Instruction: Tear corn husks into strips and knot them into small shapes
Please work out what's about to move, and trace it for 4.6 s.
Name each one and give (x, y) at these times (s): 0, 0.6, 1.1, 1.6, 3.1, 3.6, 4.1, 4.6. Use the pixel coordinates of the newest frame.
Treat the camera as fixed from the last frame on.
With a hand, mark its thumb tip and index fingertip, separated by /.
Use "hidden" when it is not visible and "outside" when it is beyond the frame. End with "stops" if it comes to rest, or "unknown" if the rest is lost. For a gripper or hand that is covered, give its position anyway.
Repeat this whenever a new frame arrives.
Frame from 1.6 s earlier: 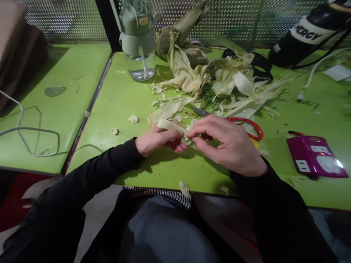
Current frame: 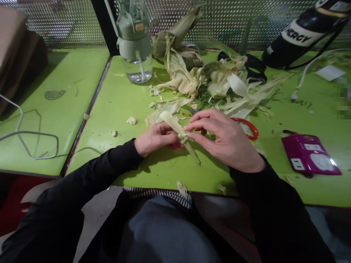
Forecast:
knotted pale corn husk strip: (183, 136) (179, 118) (178, 118) (175, 118) (184, 134) (187, 141) (191, 144) (183, 134)
left hand: (184, 139)/(183, 138) (183, 121)/(184, 125) (185, 124)/(184, 127) (181, 120)/(175, 114) (198, 142)/(182, 143) (188, 144)/(191, 150) (194, 147)/(198, 152) (186, 131)/(189, 140)
right hand: (189, 132)/(185, 133) (178, 134)/(181, 133) (178, 124)/(179, 133) (178, 137)/(181, 146) (193, 117)/(193, 117) (180, 127)/(189, 138) (185, 123)/(183, 130) (193, 122)/(195, 128)

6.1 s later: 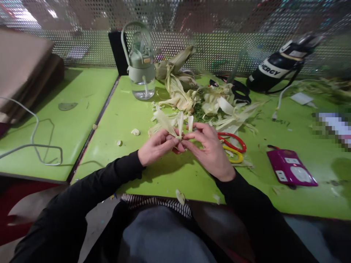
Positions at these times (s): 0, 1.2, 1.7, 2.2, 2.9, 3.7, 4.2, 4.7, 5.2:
knotted pale corn husk strip: (179, 136) (181, 138) (182, 140) (181, 140) (180, 142) (185, 146) (184, 141) (187, 144) (184, 144)
left hand: (184, 139)/(180, 137) (183, 140)/(181, 136) (181, 146)/(177, 145) (181, 142)/(175, 145) (178, 138)/(167, 149) (178, 142)/(166, 152) (192, 149)/(182, 151) (188, 153)/(180, 153) (184, 149)/(182, 149)
right hand: (182, 142)/(182, 139) (185, 133)/(185, 141) (184, 135)/(185, 140) (183, 138)/(183, 138) (178, 147)/(178, 140) (183, 150)/(183, 148) (186, 140)/(185, 145) (191, 139)/(188, 141) (187, 138)/(184, 141)

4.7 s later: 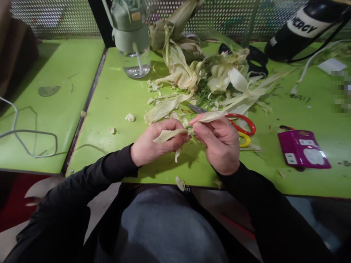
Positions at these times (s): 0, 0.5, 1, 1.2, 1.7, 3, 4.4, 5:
knotted pale corn husk strip: (189, 130) (186, 129) (184, 127) (185, 128) (182, 126) (187, 130) (182, 125) (186, 125)
left hand: (190, 139)/(182, 140) (186, 135)/(183, 135) (184, 128)/(177, 132) (190, 134)/(181, 135) (186, 131)/(182, 123) (197, 145)/(191, 145) (183, 129)/(178, 122) (179, 134)/(183, 128)
right hand: (195, 124)/(190, 126) (189, 122)/(187, 126) (185, 121)/(187, 124) (186, 121)/(188, 126) (184, 126)/(188, 117) (183, 130)/(189, 136) (186, 127)/(186, 126) (187, 129)/(188, 129)

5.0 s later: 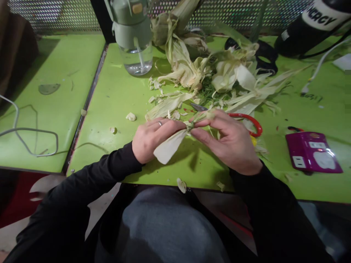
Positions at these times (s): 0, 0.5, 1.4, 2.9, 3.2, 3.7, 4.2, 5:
left hand: (182, 136)/(186, 129) (182, 135)/(182, 134) (192, 128)/(182, 130) (190, 129)/(183, 121) (193, 136)/(187, 131) (192, 134)/(189, 131) (186, 130)/(179, 135) (180, 120)/(190, 123)
right hand: (190, 130)/(191, 131) (204, 124)/(199, 119) (187, 126)/(179, 126) (182, 131)/(186, 120) (190, 122)/(183, 124) (195, 118)/(190, 128) (180, 133)/(186, 131) (194, 115)/(189, 120)

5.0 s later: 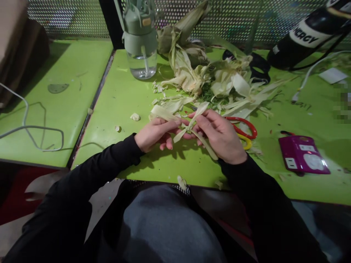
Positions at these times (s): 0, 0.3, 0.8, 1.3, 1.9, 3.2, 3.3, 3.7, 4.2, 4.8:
knotted pale corn husk strip: (189, 127) (182, 115) (191, 102) (186, 121) (181, 107) (184, 120) (182, 119) (181, 117) (185, 124) (186, 123)
left hand: (182, 121)/(190, 124) (180, 117)/(182, 112) (176, 112)/(176, 112) (181, 111)/(178, 112) (185, 116)/(183, 115) (185, 125)/(182, 120) (186, 122)/(181, 115) (184, 119)/(176, 116) (192, 131)/(184, 123) (189, 123)/(182, 117)
right hand: (195, 115)/(190, 121) (190, 122)/(191, 115) (199, 114)/(203, 109) (199, 123)/(199, 115) (191, 132)/(184, 120) (187, 121)/(188, 125) (188, 120)/(188, 123) (183, 129)/(180, 127) (189, 122)/(191, 123) (184, 128)/(194, 124)

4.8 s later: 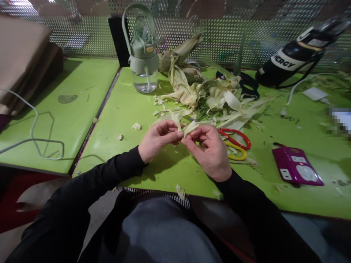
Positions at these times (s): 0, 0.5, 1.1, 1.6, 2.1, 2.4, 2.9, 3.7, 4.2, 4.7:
knotted pale corn husk strip: (183, 133) (183, 132) (180, 142) (183, 137) (182, 139) (186, 132) (184, 140) (180, 138) (182, 137) (183, 136)
left hand: (185, 133)/(180, 128) (186, 135)/(179, 132) (187, 141)/(180, 140) (189, 144)/(179, 140) (189, 147)/(183, 142) (187, 137)/(184, 136) (188, 138)/(181, 141) (182, 142)/(178, 137) (183, 142)/(178, 133) (187, 141)/(179, 137)
right hand: (181, 138)/(190, 134) (183, 135)/(190, 131) (185, 145)/(179, 145) (188, 144)/(179, 138) (184, 140)/(183, 140) (185, 136)/(186, 128) (185, 139)/(179, 135) (187, 140)/(181, 142) (188, 138)/(183, 139) (187, 138)/(187, 134)

